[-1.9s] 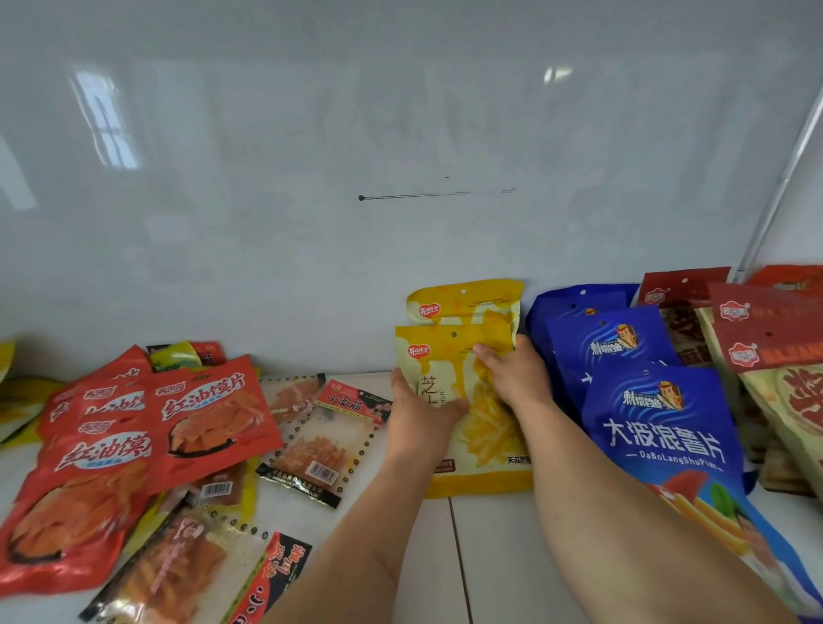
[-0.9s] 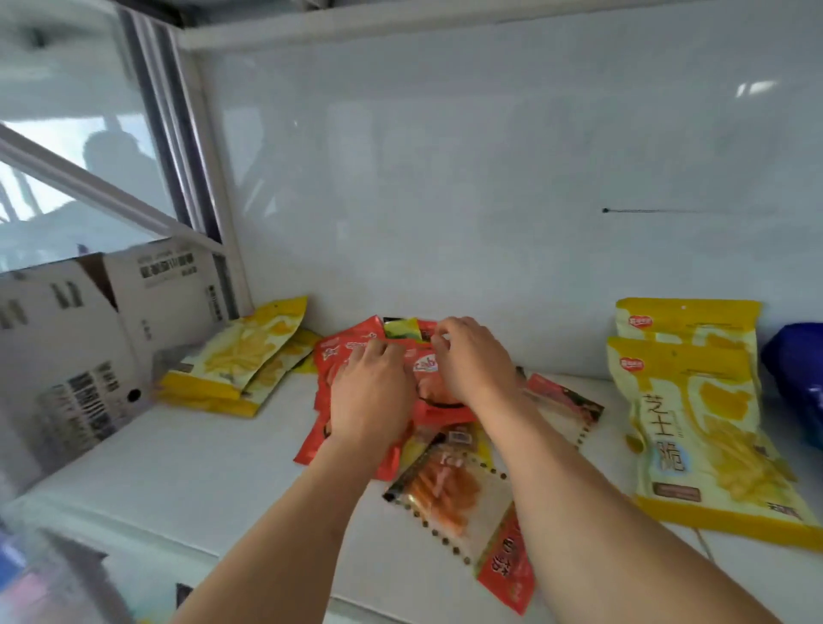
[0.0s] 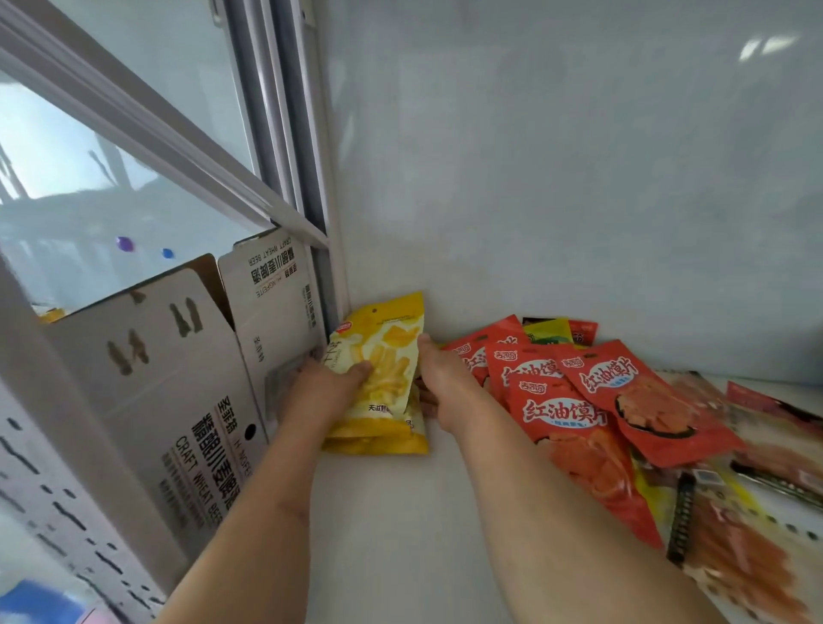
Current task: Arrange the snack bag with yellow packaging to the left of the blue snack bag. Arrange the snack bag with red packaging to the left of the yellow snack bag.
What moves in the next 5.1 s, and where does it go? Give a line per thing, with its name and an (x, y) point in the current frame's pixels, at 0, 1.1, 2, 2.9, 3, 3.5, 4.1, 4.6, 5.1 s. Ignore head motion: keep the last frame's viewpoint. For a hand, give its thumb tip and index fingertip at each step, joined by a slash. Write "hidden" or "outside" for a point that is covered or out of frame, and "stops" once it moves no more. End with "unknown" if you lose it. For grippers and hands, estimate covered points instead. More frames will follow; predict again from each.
yellow cheese crisp bag: (375, 364) (622, 361) outside outside outside outside outside stops
yellow cheese crisp bag: (392, 431) (732, 379) outside outside outside outside stops
red snack bag: (646, 401) (646, 401) (646, 401) (646, 401) (646, 401) (646, 401) (646, 401) (646, 401) (540, 371)
red snack bag: (579, 450) (579, 450) (579, 450) (579, 450) (579, 450) (579, 450) (579, 450) (579, 450) (491, 454)
transparent snack pack with red top: (778, 444) (778, 444) (778, 444) (778, 444) (778, 444) (778, 444) (751, 416) (696, 418) (641, 419)
left hand: (375, 352)/(326, 366) (642, 390)/(625, 369) outside outside outside outside (735, 477)/(709, 460) (614, 365)/(610, 351) (533, 422)/(446, 414)
right hand: (418, 334)/(400, 358) (724, 347)/(710, 352) outside outside outside outside (744, 393)/(702, 405) (640, 358)/(597, 375) (556, 358)/(573, 378)

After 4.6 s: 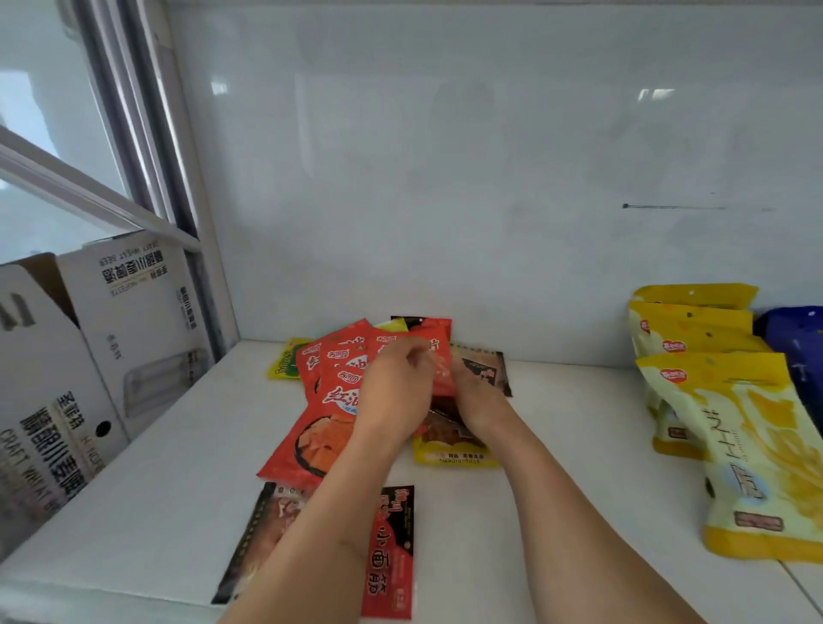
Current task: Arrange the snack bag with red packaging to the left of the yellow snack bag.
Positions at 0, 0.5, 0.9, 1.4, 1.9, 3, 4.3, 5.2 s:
red snack bag: (418, 354) (392, 362) (408, 347) (475, 318) (556, 355) (548, 341) (554, 336) (554, 336)
red snack bag: (324, 431) (344, 437) (340, 416) (381, 338) (528, 407) (560, 400) (538, 400) (538, 400)
red snack bag: (342, 360) (342, 360) (342, 360) (342, 360) (342, 360) (342, 360) (319, 395) (306, 391)
red snack bag: (324, 347) (324, 347) (324, 347) (324, 347) (324, 347) (324, 347) (337, 337) (341, 336)
transparent snack pack with red top: (509, 394) (466, 396) (430, 398) stops
left hand: (423, 349)/(428, 339) (371, 403)/(304, 403) (327, 385)/(290, 344) (363, 326)/(370, 323) (498, 379)/(499, 364) (526, 370)/(520, 361) (296, 393)/(268, 356) (275, 387)/(253, 350)
right hand: (453, 344)/(442, 364) (399, 349)/(426, 368) (416, 347)/(422, 350) (489, 324)/(491, 323) (581, 356)/(572, 361) (558, 373)/(583, 357) (327, 338)/(345, 357) (323, 330)/(316, 359)

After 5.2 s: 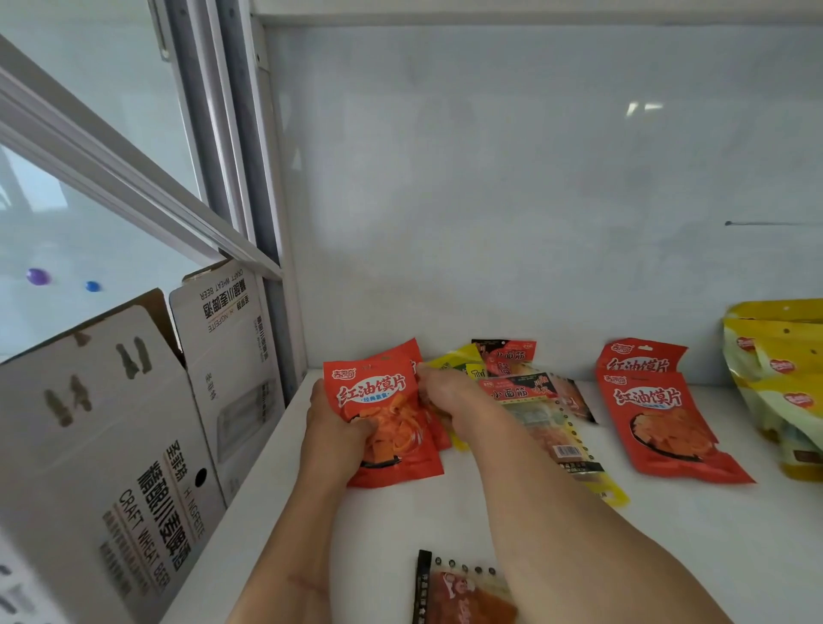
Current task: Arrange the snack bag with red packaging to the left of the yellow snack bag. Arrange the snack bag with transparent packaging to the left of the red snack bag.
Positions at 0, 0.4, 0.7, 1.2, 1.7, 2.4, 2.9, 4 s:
red snack bag: (383, 421) (389, 414) (442, 404) (670, 458) (798, 519) (714, 473) (733, 478) (726, 476)
red snack bag: (409, 360) (430, 366) (481, 356) (684, 416) (703, 408) (655, 391) (670, 395) (670, 392)
transparent snack pack with red top: (547, 422) (547, 422) (547, 422) (547, 422) (547, 422) (547, 422) (547, 422) (465, 401)
left hand: (375, 422)/(345, 382) (379, 414)/(357, 372) (430, 398)/(409, 365) (611, 434)/(592, 386) (736, 498)/(695, 446) (708, 460)/(653, 415) (716, 453)/(670, 421) (464, 421)/(446, 414)
right hand: (416, 358)/(407, 388) (413, 370)/(406, 389) (462, 356)/(459, 367) (679, 400)/(670, 389) (759, 390)/(730, 396) (678, 420)/(685, 401) (701, 407)/(711, 391) (492, 404)/(492, 398)

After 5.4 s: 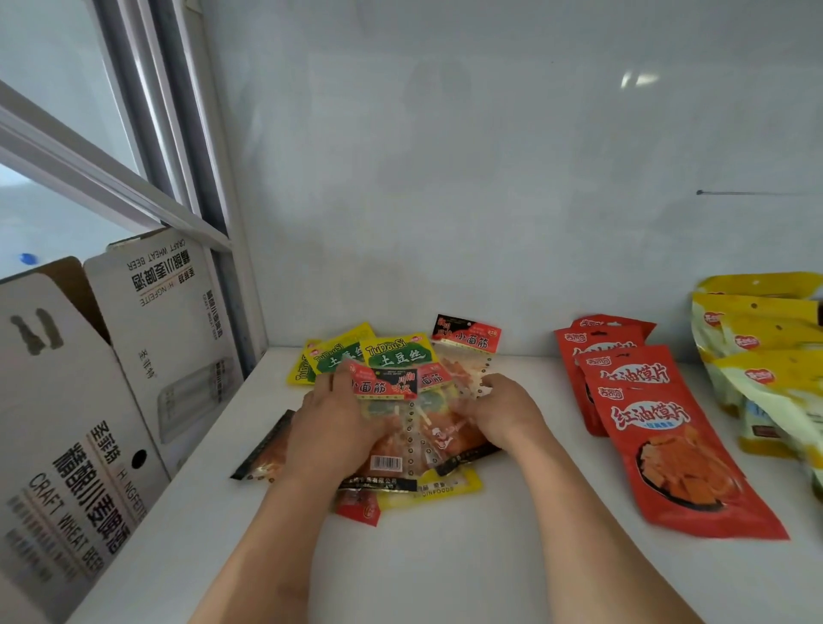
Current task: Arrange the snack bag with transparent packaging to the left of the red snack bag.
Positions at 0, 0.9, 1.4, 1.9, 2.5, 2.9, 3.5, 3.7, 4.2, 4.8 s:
transparent snack pack with red top: (383, 427) (413, 410) (506, 408) (534, 394) (525, 383) (514, 393) (527, 417) stops
transparent snack pack with red top: (450, 418) (472, 382) (491, 332) (522, 325) (523, 340) stops
transparent snack pack with red top: (463, 350) (463, 350) (463, 350) (463, 350) (439, 357) (436, 357) (431, 354) (423, 354) (413, 349) (414, 330)
transparent snack pack with red top: (289, 463) (289, 463) (289, 463) (289, 463) (289, 463) (289, 463) (289, 463) (273, 509) (254, 489) (274, 498)
left hand: (400, 413)/(344, 354) (398, 384)/(366, 329) (473, 394)/(478, 369) (498, 369)/(489, 355) (443, 403)/(446, 377) (435, 392)/(436, 375) (332, 401)/(317, 385) (298, 417)/(268, 407) (289, 439)/(221, 428) (279, 437)/(264, 406)
right hand: (450, 398)/(477, 384) (497, 368)/(485, 374) (526, 351)/(501, 361) (534, 355)/(523, 360) (527, 355)/(527, 366) (527, 365)/(556, 339) (432, 387)/(423, 387) (416, 371)/(426, 369) (409, 365)/(438, 329) (421, 343)/(433, 323)

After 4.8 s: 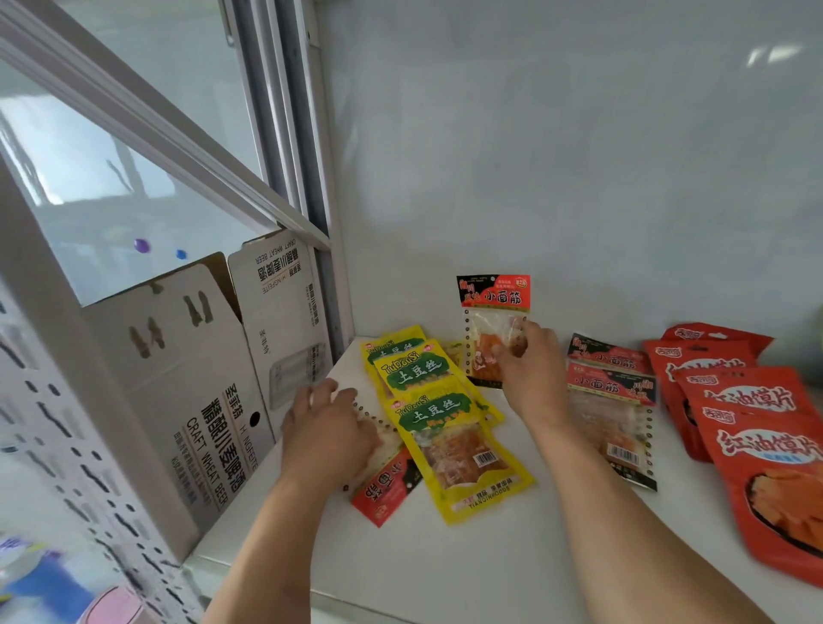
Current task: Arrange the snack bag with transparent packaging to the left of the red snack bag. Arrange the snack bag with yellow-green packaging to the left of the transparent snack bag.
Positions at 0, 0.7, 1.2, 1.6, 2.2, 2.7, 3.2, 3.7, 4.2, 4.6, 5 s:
transparent snack pack with red top: (494, 328) (524, 340) (606, 378) (653, 436) (658, 416) (627, 392) (613, 374) (598, 364) stops
transparent snack pack with red top: (366, 463) (356, 488) (332, 524) (544, 528) (658, 534) (619, 487) (617, 457) (606, 457) stops
yellow-green snack pack: (458, 448) (458, 448) (458, 448) (458, 448) (458, 448) (458, 448) (458, 448) (458, 448) (449, 449) (445, 462) (442, 468)
yellow-green snack pack: (424, 373) (424, 373) (424, 373) (424, 373) (424, 373) (424, 373) (424, 373) (424, 373) (419, 373) (406, 383) (410, 380)
left hand: (368, 414)/(354, 387) (377, 463)/(342, 431) (314, 475)/(305, 490) (500, 473)/(485, 482) (596, 493)/(579, 475) (591, 461)/(571, 427) (597, 437)/(579, 411) (549, 412)/(535, 379) (407, 391)/(354, 383) (398, 406)/(387, 387) (407, 379)/(371, 371)
right hand: (500, 341)/(513, 322) (525, 350)/(538, 334) (599, 379)/(612, 367) (647, 433)/(652, 412) (664, 422)/(658, 421) (624, 426)/(656, 410) (613, 409)/(660, 380) (581, 371)/(593, 344) (451, 364)/(471, 366) (440, 368)/(455, 395) (443, 348)/(450, 348)

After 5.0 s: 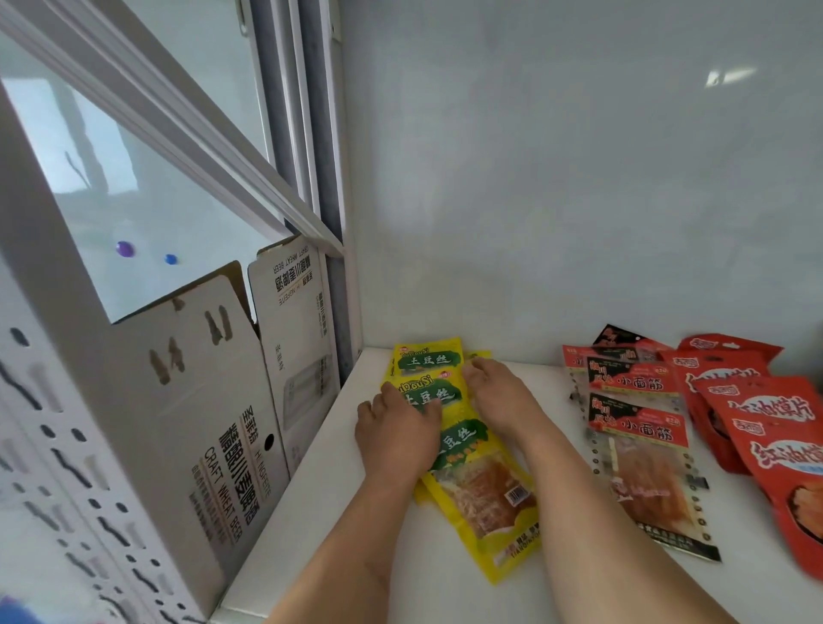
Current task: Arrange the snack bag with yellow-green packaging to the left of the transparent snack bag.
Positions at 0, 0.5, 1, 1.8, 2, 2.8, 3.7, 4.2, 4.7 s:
yellow-green snack pack: (478, 491) (481, 495) (485, 498) (488, 511) (486, 500) (479, 489) (484, 472) (482, 463) (477, 444)
yellow-green snack pack: (431, 395) (435, 397) (444, 397) (468, 399) (476, 397) (472, 393) (473, 383) (466, 376) (466, 368)
yellow-green snack pack: (427, 358) (429, 356) (440, 354) (470, 364) (472, 362) (470, 360) (470, 352) (458, 351) (462, 347)
left hand: (431, 395)/(389, 387) (432, 404)/(401, 383) (433, 402)/(408, 384) (454, 385)/(425, 380) (434, 382)/(393, 376) (457, 407)/(430, 383) (474, 416)/(431, 385) (494, 449)/(452, 399) (482, 417)/(435, 381)
right hand: (467, 362)/(468, 360) (465, 356)/(466, 362) (492, 359)/(493, 369) (478, 409)/(501, 396) (498, 401)/(522, 388) (492, 386)/(506, 376) (501, 377)/(510, 370) (472, 345)/(482, 327) (504, 341)/(520, 336)

